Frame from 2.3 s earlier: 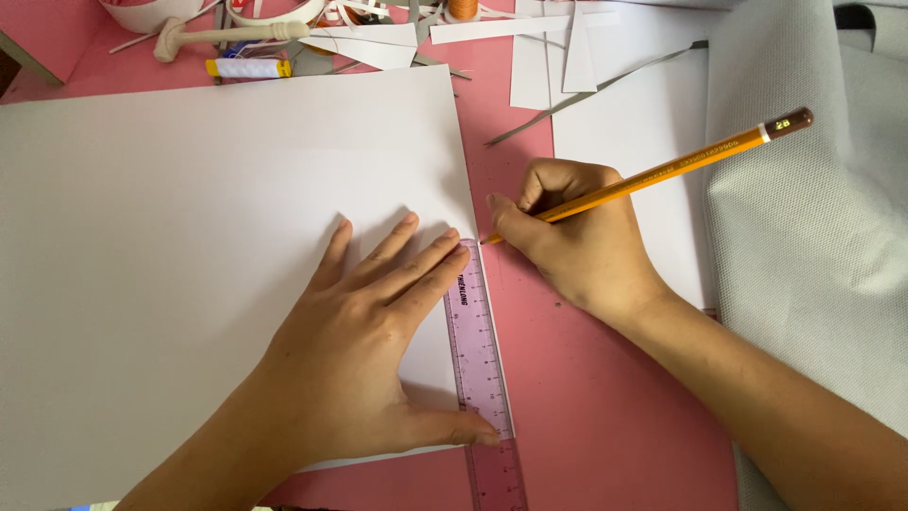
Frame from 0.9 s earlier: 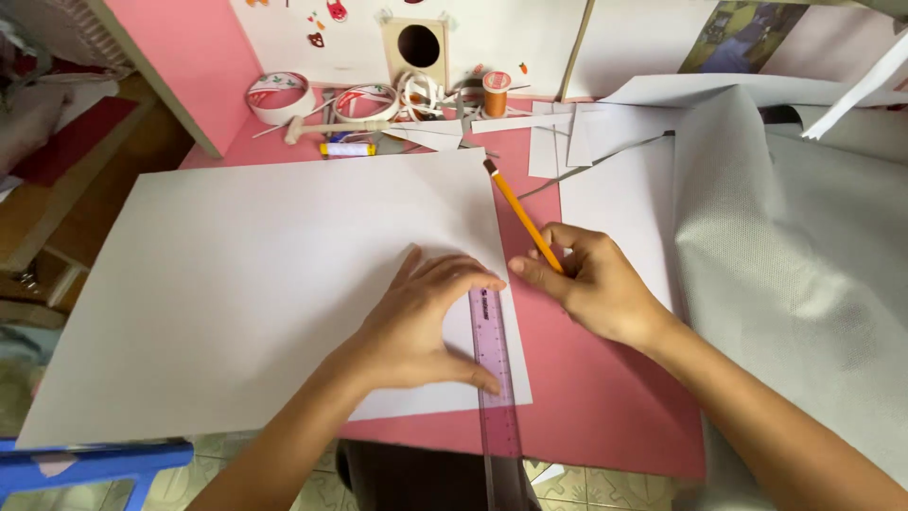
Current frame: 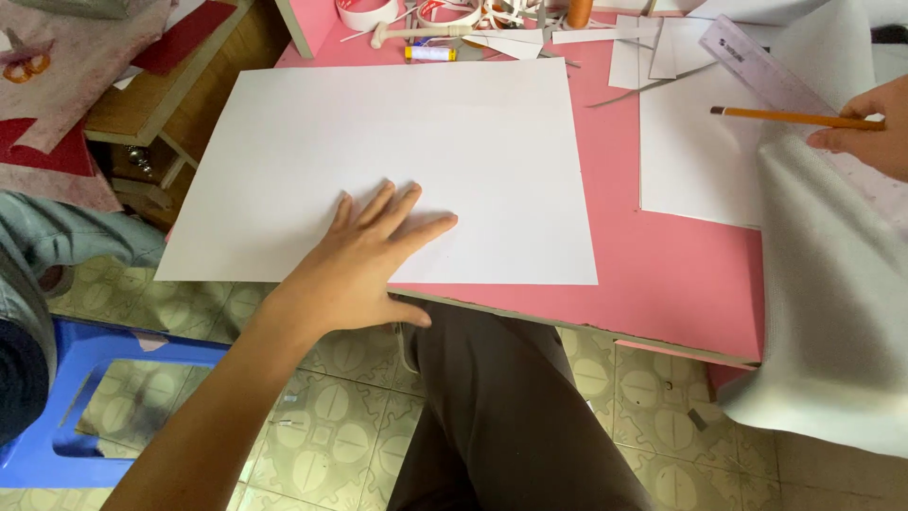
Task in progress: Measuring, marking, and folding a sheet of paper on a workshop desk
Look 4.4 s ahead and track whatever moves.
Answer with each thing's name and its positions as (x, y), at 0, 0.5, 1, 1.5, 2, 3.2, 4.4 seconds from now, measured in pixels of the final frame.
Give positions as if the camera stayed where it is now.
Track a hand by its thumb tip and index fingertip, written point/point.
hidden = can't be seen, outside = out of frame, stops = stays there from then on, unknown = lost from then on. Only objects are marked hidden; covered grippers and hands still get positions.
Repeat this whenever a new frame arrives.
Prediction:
large white paper sheet: (390, 170) (409, 192) (521, 89) (467, 230) (438, 253) (482, 228) (479, 280)
translucent pink ruler: (802, 111) (807, 193) stops
orange pencil: (809, 119) (707, 133) (714, 38) stops
left hand: (428, 329)/(450, 220) (365, 284)/(452, 263) outside (493, 75)/(507, 17) (353, 74)/(335, 126) (512, 91)/(466, 76) (504, 222)/(484, 152)
right hand: (806, 139)/(840, 149) (693, 226)/(696, 129) (757, 118)/(741, 146) (703, 155)/(705, 146) (698, 226)/(690, 175) (551, 242)/(533, 174) (579, 221)/(575, 159)

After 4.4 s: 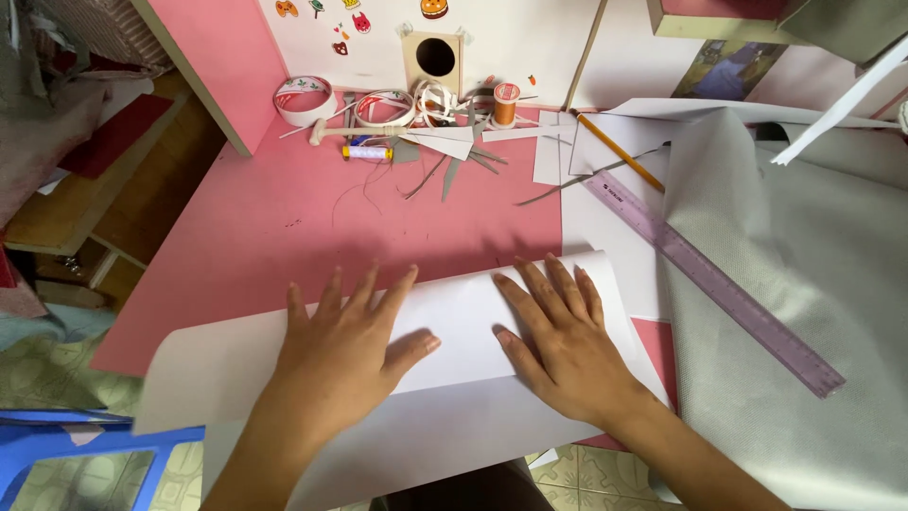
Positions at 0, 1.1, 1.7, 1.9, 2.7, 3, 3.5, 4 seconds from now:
large white paper sheet: (426, 369) (457, 404) (444, 415) (440, 413) (403, 290) (398, 275) (404, 275) (408, 277)
left hand: (435, 341)/(415, 271) (480, 380)/(446, 311) (480, 401)/(435, 320) (461, 404)/(421, 350) (381, 299)/(406, 303) (420, 331)/(427, 291) (419, 334)/(427, 295) (423, 345)/(420, 301)
right hand: (505, 338)/(499, 278) (494, 346)/(507, 301) (480, 359)/(493, 304) (475, 361)/(486, 307) (505, 348)/(475, 316) (501, 337)/(474, 312) (500, 337)/(481, 315) (499, 335)/(478, 300)

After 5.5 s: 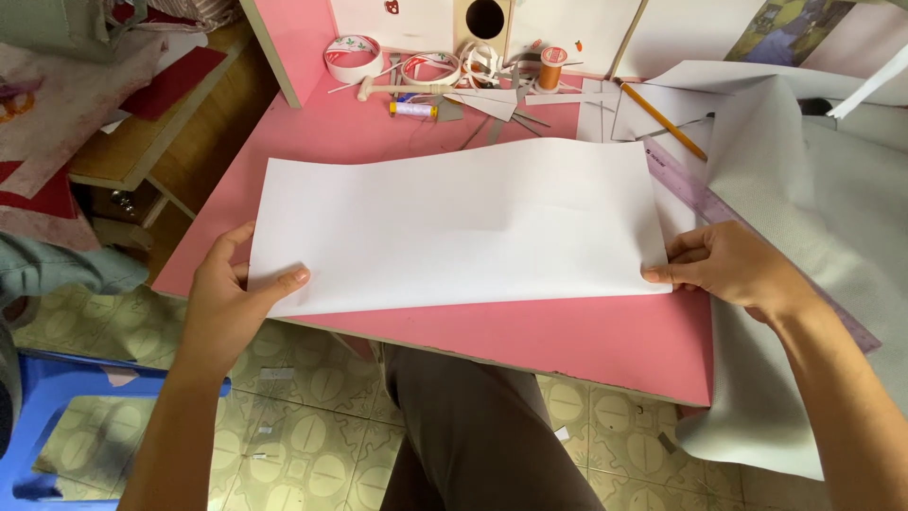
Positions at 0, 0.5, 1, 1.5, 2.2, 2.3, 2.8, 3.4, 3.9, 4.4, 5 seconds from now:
large white paper sheet: (461, 230) (474, 218) (443, 188) (491, 267) (551, 264) (554, 262) (536, 264) stops
translucent pink ruler: (717, 213) (717, 213) (717, 213) (717, 213) (717, 213) (717, 213) (717, 235) (696, 211) (507, 266) (505, 260) (487, 254)
left hand: (305, 276)/(261, 226) (302, 276)/(284, 235) (59, 63)/(39, 124) unknown
right hand: (646, 276)/(652, 277) (651, 285)/(649, 260) (658, 263)/(649, 224) (701, 317)/(743, 290) (666, 307)/(677, 300) (698, 273)/(713, 266) (702, 246)/(715, 218) (679, 214)/(699, 157) (587, 223)/(598, 173) (620, 223)/(644, 191) (492, 243)/(500, 202)

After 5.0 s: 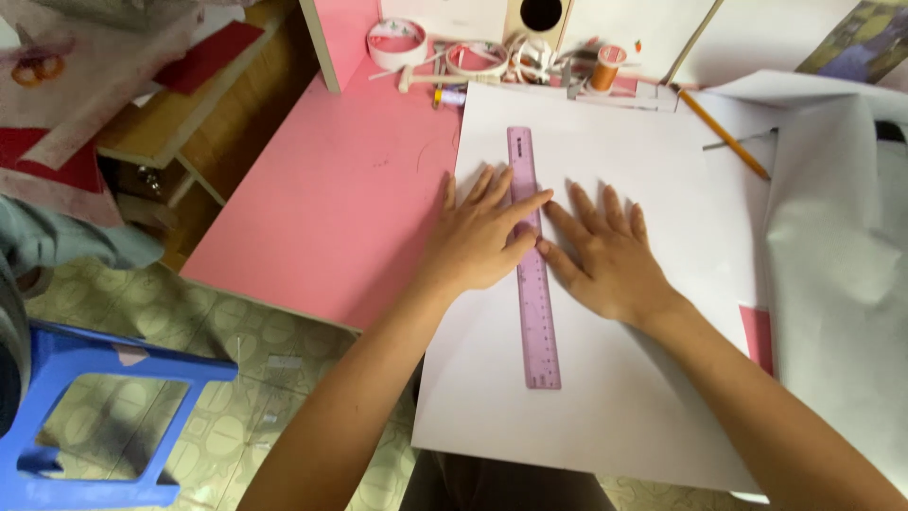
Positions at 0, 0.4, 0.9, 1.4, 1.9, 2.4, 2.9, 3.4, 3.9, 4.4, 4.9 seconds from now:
large white paper sheet: (585, 284) (585, 284) (585, 284) (585, 284) (586, 276) (593, 268) (589, 272) (584, 275) (584, 275) (583, 256) (479, 151)
translucent pink ruler: (532, 258) (530, 253) (513, 254) (513, 254) (513, 254) (513, 254) (513, 254) (490, 257) (392, 231) (396, 217) (396, 217)
orange pencil: (722, 133) (722, 133) (711, 132) (700, 134) (693, 139) (772, 82) (755, 137) (773, 140) stops
left hand: (537, 232)/(548, 189) (538, 227)/(541, 185) (493, 185)/(475, 139) (469, 157)/(462, 130) (497, 177)/(475, 137) (475, 136)/(468, 101) (504, 140)/(468, 96) (503, 181)/(501, 150) (452, 173)/(445, 170) (498, 175)/(501, 138) (363, 161)/(342, 143)
right hand: (539, 247)/(547, 204) (572, 196)/(585, 160) (736, 174)/(761, 144) (745, 179)/(734, 164) (713, 189)/(712, 190) (717, 180)/(729, 179) (725, 188)/(744, 164) (719, 207)/(724, 175) (714, 209)/(713, 216) (700, 203)/(707, 194) (698, 173)/(683, 195)

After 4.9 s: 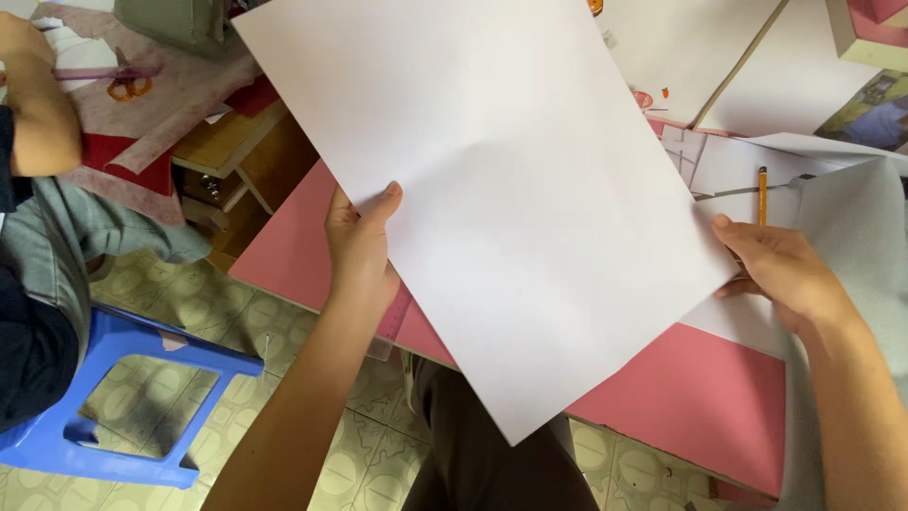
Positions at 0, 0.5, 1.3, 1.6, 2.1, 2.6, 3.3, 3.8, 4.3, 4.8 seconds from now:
large white paper sheet: (504, 185) (583, 271) (621, 324) (625, 324) (627, 326) (671, 199) (671, 147) (679, 156) (665, 191) (543, 330)
left hand: (398, 188)/(382, 171) (459, 260)/(476, 219) (597, 248)/(565, 173) (607, 260)/(578, 173) (597, 270)/(575, 171) (589, 195)/(577, 33) (568, 194)/(533, 123) (566, 202)/(532, 138) (571, 207)/(547, 139) (548, 274)/(499, 162)
right hand: (714, 219)/(700, 238) (743, 243)/(733, 232) (689, 257)/(686, 242) (697, 247)/(692, 236) (721, 240)/(742, 197) (873, 90)/(861, 58) outside outside outside (671, 216)/(655, 210)

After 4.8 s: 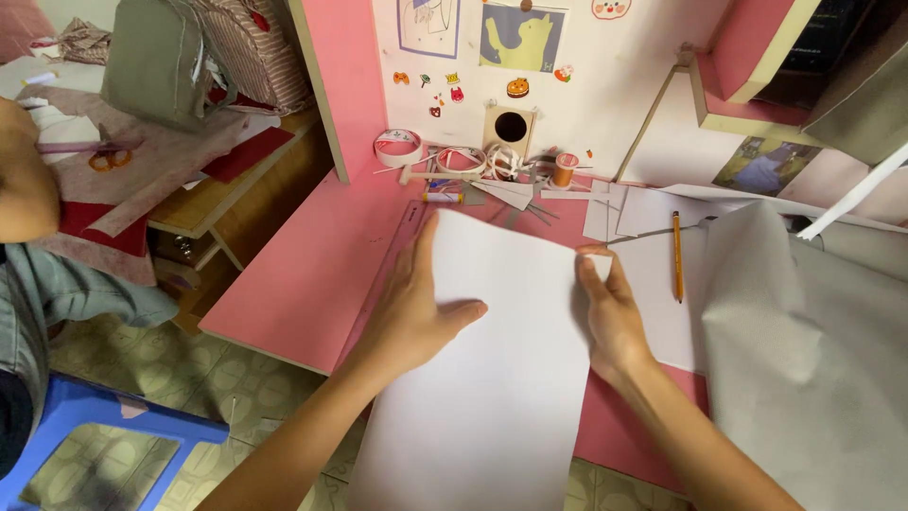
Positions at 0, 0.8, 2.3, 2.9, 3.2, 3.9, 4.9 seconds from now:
large white paper sheet: (490, 362) (482, 381) (474, 407) (474, 414) (475, 413) (476, 379) (460, 390)
left hand: (486, 309)/(440, 217) (560, 273)/(572, 264) (552, 296)/(575, 278) (551, 298)/(576, 279) (554, 299)/(575, 285) (543, 272)/(561, 258) (532, 283)/(550, 270)
right hand: (590, 256)/(577, 251) (594, 274)/(578, 274) (591, 274)/(558, 297) (582, 281)/(553, 295) (585, 286)/(559, 302) (582, 285)/(558, 297) (564, 286)/(553, 275)

